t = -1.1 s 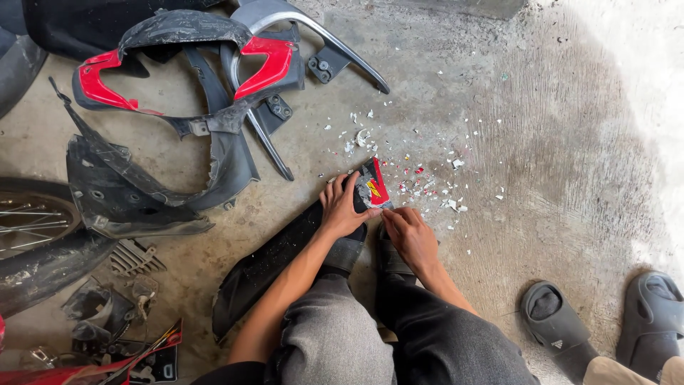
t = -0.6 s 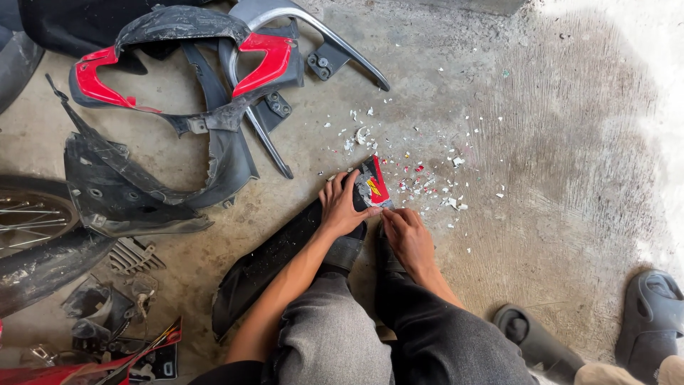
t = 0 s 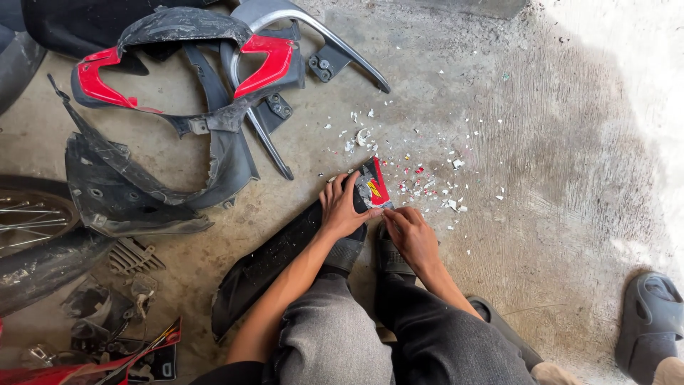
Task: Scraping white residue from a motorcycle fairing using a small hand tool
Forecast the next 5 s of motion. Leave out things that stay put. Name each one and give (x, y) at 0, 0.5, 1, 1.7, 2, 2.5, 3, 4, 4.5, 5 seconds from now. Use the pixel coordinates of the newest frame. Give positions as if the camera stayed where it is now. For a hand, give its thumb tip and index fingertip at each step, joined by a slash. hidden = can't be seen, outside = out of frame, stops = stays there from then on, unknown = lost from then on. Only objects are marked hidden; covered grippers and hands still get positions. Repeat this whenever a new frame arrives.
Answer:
long black fairing panel with red and yellow decal: (296, 242) (295, 243) (294, 242) (295, 243) (294, 244) (295, 242) (293, 238) (310, 184) stops
small yellow-handled scraper tool: (385, 214) (387, 215) (388, 217) (392, 219) (392, 220) (395, 220) (394, 217) (408, 162) (410, 160) (439, 137)
left hand: (382, 212)/(358, 171) (383, 211)/(358, 171) (384, 211)/(358, 172) (385, 213)/(359, 173) (385, 213)/(360, 173) (386, 212)/(361, 172) (387, 211)/(362, 170) (379, 171)/(379, 118) (385, 173)/(381, 116) (384, 180)/(376, 118)
right hand: (386, 219)/(384, 214) (386, 220)/(385, 215) (386, 221)/(385, 216) (387, 221)/(387, 216) (387, 221)/(386, 216) (388, 220)/(388, 215) (389, 218)/(388, 214) (404, 165)/(405, 159) (406, 163)/(407, 156) (428, 136)/(428, 129)

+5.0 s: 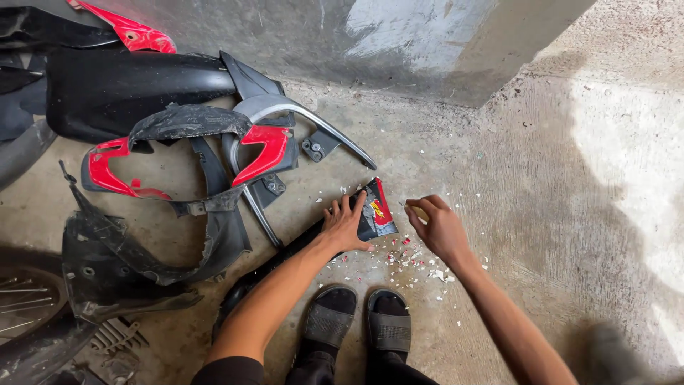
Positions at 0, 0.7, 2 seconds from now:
small yellow-handled scraper tool: (418, 213) (401, 241) (398, 241)
left hand: (369, 249)/(361, 192) (378, 254)/(363, 199) (387, 235)/(360, 195)
right hand: (408, 212)/(407, 206) (397, 242)/(399, 237) (392, 241)/(389, 236)

